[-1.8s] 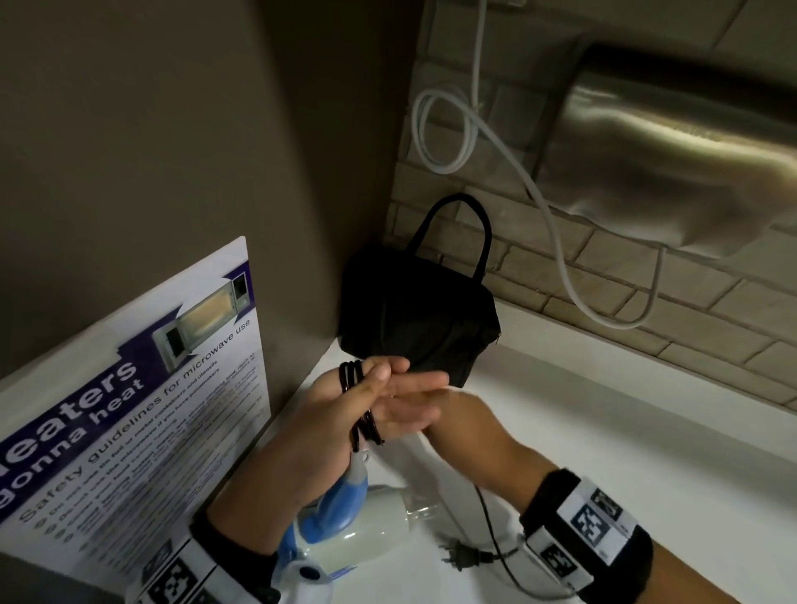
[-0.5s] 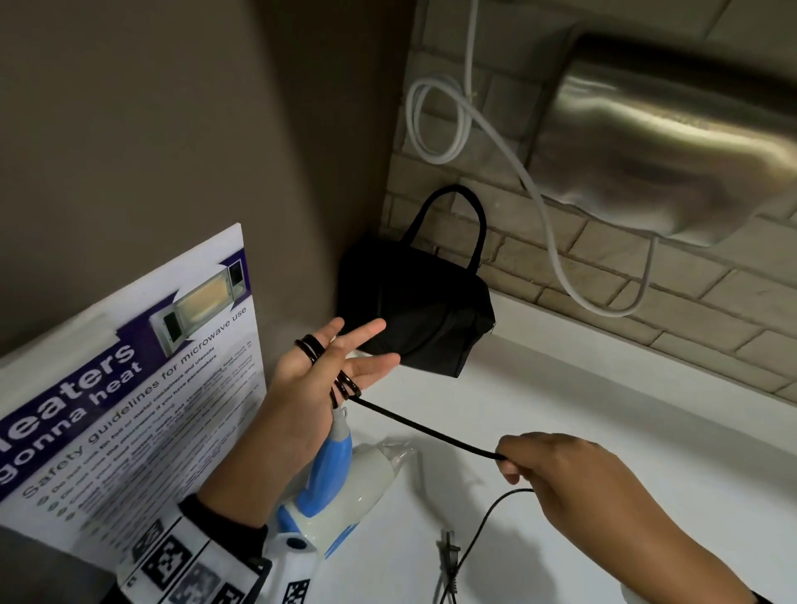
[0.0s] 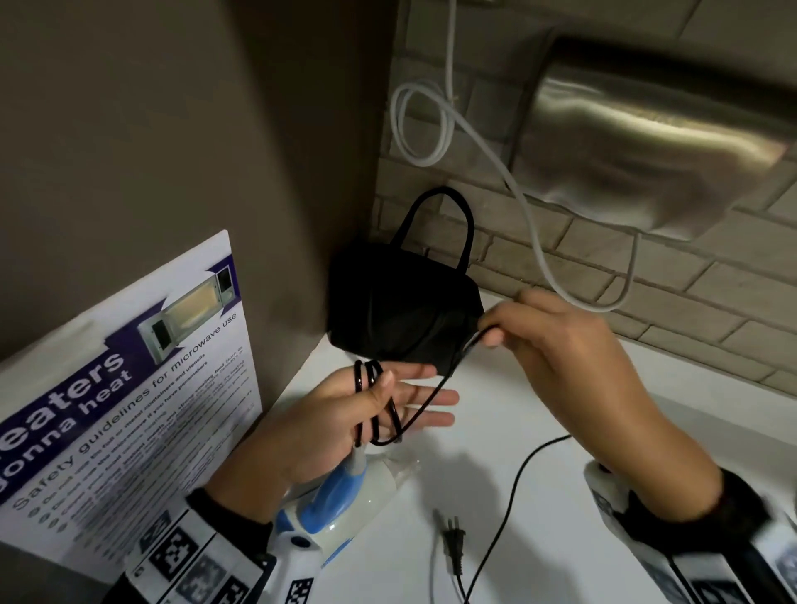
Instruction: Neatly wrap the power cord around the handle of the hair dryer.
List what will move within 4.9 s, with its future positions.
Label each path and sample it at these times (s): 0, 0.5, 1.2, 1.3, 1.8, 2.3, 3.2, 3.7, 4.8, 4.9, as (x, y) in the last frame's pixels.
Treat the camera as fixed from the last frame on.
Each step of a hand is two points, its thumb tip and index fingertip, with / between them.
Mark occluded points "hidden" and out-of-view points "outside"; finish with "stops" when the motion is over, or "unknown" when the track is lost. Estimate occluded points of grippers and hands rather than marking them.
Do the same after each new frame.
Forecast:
blue and white hair dryer: (339, 501) (343, 512) (338, 494) (339, 496) (343, 515) (340, 516) (337, 499) (351, 513) stops
black power cord: (377, 402) (380, 414) (345, 375) (354, 381) (391, 423) (379, 417) (326, 375) (386, 405) (363, 388) (361, 385)
left hand: (395, 372)/(429, 375) (409, 394)/(445, 411) (355, 345)/(382, 326) (367, 349)/(392, 332) (414, 402)/(450, 407) (403, 397)/(437, 405) (352, 361)/(355, 324) (413, 393)/(430, 368) (382, 368)/(404, 348) (380, 363)/(399, 343)
right hand: (493, 329)/(479, 337) (386, 343)/(397, 362) (447, 472)/(440, 477) (466, 446)/(454, 450) (407, 341)/(409, 348) (393, 414)/(394, 428) (444, 503)/(438, 483) (488, 380)/(483, 394) (417, 486)/(422, 497) (429, 502)/(434, 511)

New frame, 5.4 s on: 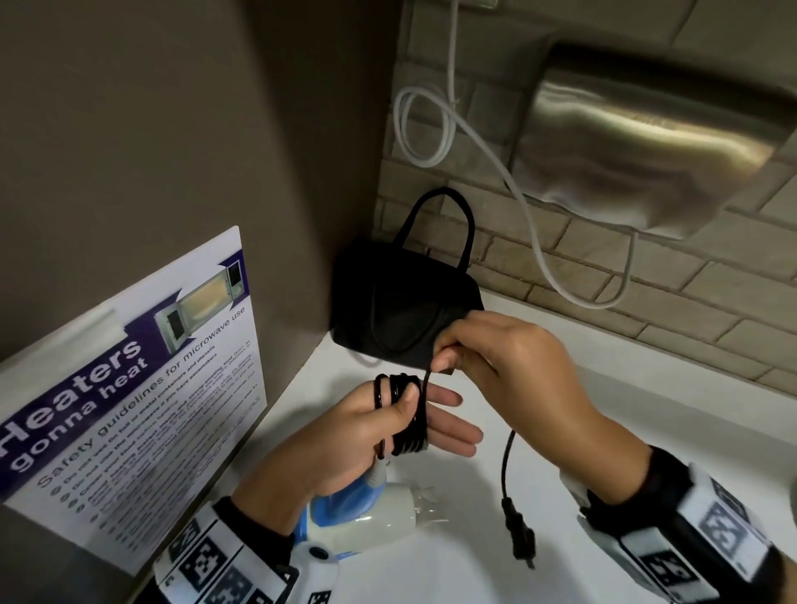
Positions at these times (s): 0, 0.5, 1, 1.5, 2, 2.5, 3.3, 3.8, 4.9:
blue and white hair dryer: (359, 514) (361, 519) (361, 528) (361, 545) (351, 541) (353, 552) (357, 532) (359, 548) (359, 543)
black power cord: (403, 413) (397, 413) (407, 422) (401, 428) (403, 424) (418, 421) (394, 398) (408, 416) (412, 420)
left hand: (419, 388)/(454, 403) (420, 375)/(408, 432) (405, 371)/(393, 427) (399, 379)/(392, 434) (391, 369)/(385, 420) (397, 397)/(414, 425) (361, 366)/(362, 394) (372, 376)/(388, 409) (388, 381)/(416, 411)
right hand: (441, 351)/(436, 360) (400, 367)/(384, 387) (404, 399)/(403, 411) (396, 384)/(407, 418) (411, 382)/(409, 405) (420, 354)/(422, 385) (476, 402)/(454, 411) (413, 446)/(408, 416) (469, 373)/(442, 391)

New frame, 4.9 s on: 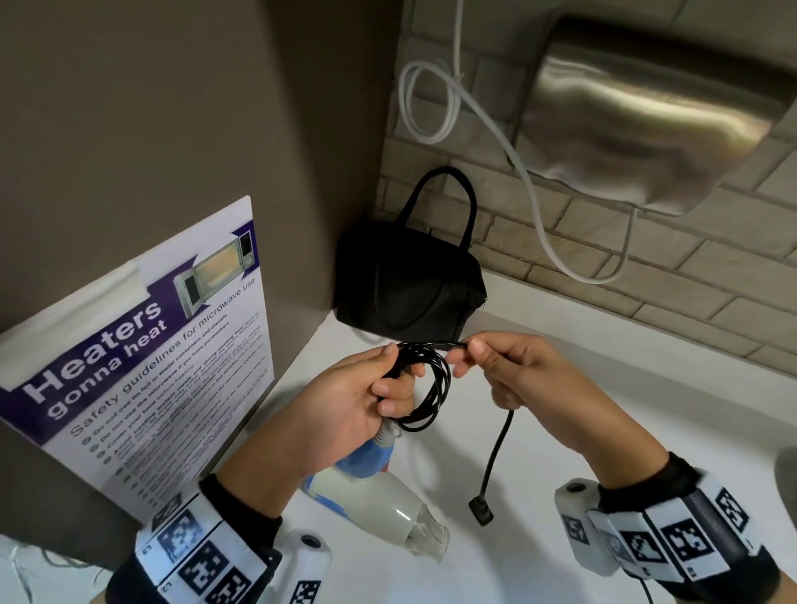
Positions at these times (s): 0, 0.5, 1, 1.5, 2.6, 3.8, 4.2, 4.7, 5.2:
blue and white hair dryer: (371, 493) (373, 496) (372, 491) (376, 487) (377, 484) (387, 487) (391, 483) (395, 467) (406, 480)
black power cord: (420, 384) (431, 386) (407, 371) (411, 370) (415, 370) (427, 371) (431, 362) (411, 362) (434, 375)
left hand: (397, 346)/(423, 374) (411, 345)/(416, 380) (380, 334)/(383, 364) (387, 336)/(386, 362) (390, 337)/(405, 368) (398, 333)/(419, 359) (402, 335)/(438, 350) (383, 330)/(413, 347) (408, 339)/(429, 364)
right hand: (474, 340)/(448, 357) (446, 337)/(448, 367) (476, 371)/(465, 399) (499, 371)/(485, 381) (431, 376)/(424, 348) (447, 371)/(435, 325) (435, 410)/(443, 329) (516, 459)/(496, 431) (442, 402)/(437, 374)

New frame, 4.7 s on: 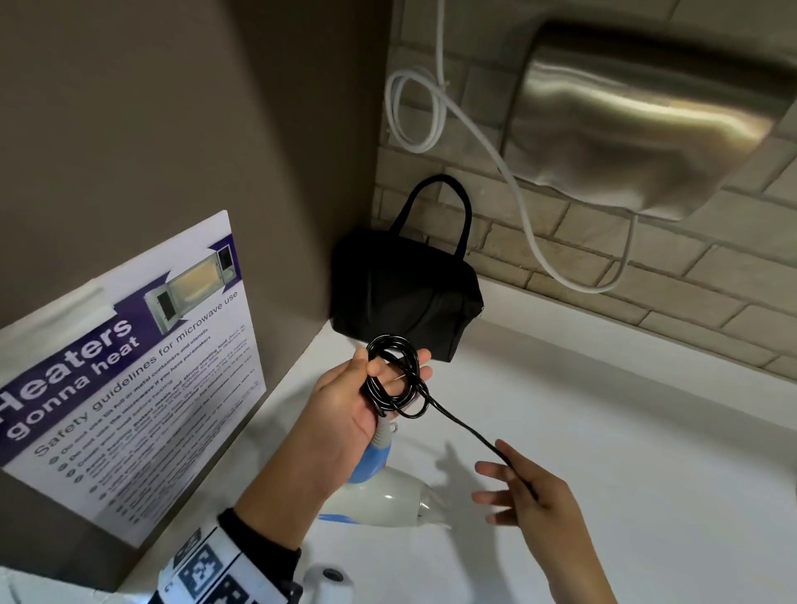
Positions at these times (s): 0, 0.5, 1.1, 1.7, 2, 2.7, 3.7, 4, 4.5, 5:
blue and white hair dryer: (374, 488) (385, 502) (400, 506) (374, 503) (371, 512) (364, 515) (369, 512) (369, 515) (364, 499) (369, 496)
black power cord: (396, 376) (416, 391) (418, 389) (415, 389) (414, 390) (405, 390) (413, 387) (410, 386) (384, 376) (390, 384)
left hand: (364, 345)/(394, 363) (390, 354)/(412, 379) (409, 365)/(419, 383) (401, 346)/(406, 387) (397, 353)/(409, 379) (380, 347)/(383, 389) (385, 346)/(402, 344) (382, 346)/(405, 369) (350, 338)/(381, 353) (374, 339)/(395, 356)
right hand: (508, 478)/(487, 448) (422, 420)/(418, 390) (432, 393)/(422, 401) (435, 400)/(409, 385) (432, 394)/(406, 389) (529, 433)/(494, 422) (415, 413)/(404, 391) (416, 398)/(397, 378) (438, 462)/(413, 436) (439, 510)/(417, 513)

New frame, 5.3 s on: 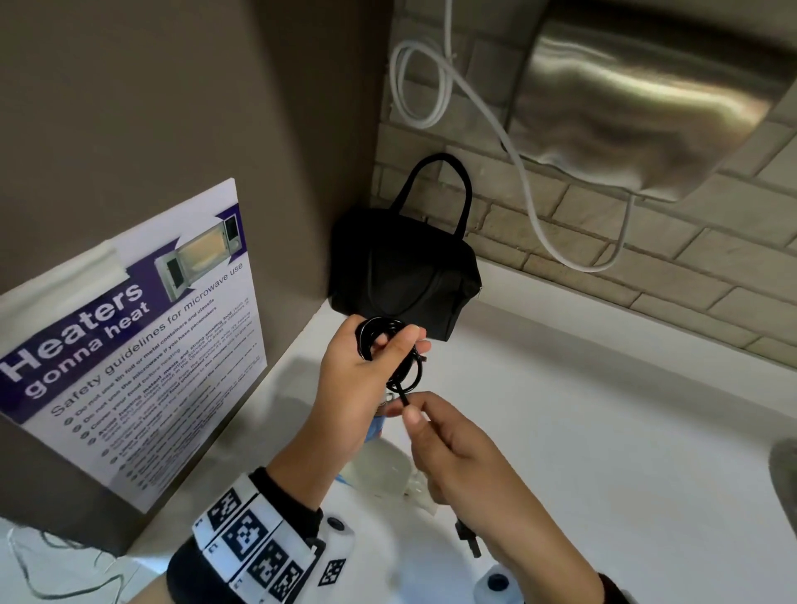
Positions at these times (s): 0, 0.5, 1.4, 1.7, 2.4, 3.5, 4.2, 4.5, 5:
blue and white hair dryer: (377, 463) (366, 469) (367, 472) (369, 472) (367, 471) (358, 474) (365, 485) (360, 487) (358, 489)
black power cord: (392, 354) (381, 354) (398, 358) (402, 365) (399, 364) (404, 366) (422, 376) (423, 388) (419, 385)
left hand: (413, 327)/(403, 329) (395, 314)/(395, 326) (395, 309)/(396, 347) (370, 302)/(395, 327) (379, 303)/(393, 345) (402, 312)/(413, 333) (414, 337)/(428, 334) (422, 327)/(433, 345) (417, 330)/(411, 364)
right hand: (407, 408)/(384, 419) (435, 451)/(423, 469) (421, 399)/(399, 369) (428, 412)/(399, 382) (424, 409)/(401, 380) (418, 381)/(408, 366) (397, 373)/(402, 335) (426, 338)/(434, 330) (452, 280)/(469, 283)

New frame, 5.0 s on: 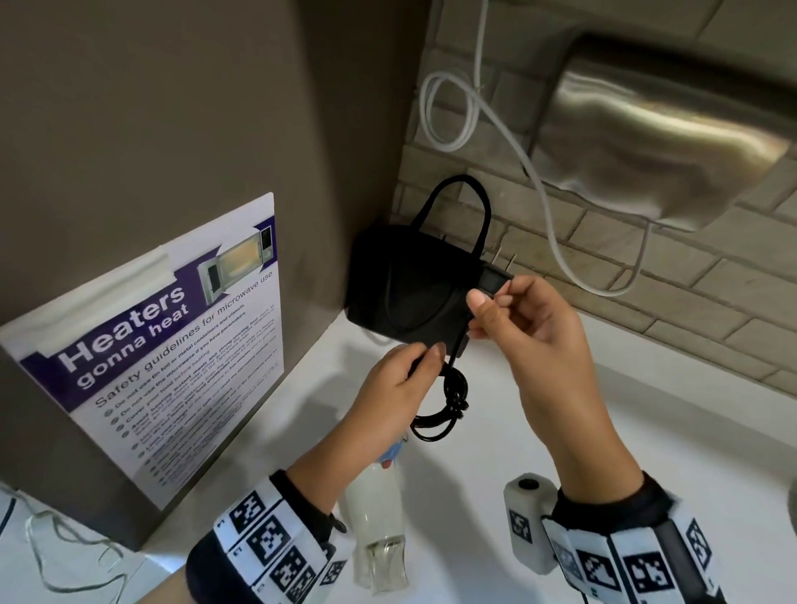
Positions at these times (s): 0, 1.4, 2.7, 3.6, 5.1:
blue and white hair dryer: (375, 498) (378, 461) (378, 463) (370, 462) (375, 469)
black power cord: (440, 399) (395, 346) (402, 350) (400, 347) (420, 371)
left hand: (438, 345)/(430, 378) (389, 308)/(410, 327) (410, 316)/(408, 331) (405, 305)/(409, 324) (417, 324)/(420, 331)
right hand: (477, 298)/(494, 302) (440, 459)/(422, 426) (406, 420)/(402, 446) (407, 444)/(391, 460) (431, 412)/(411, 380)

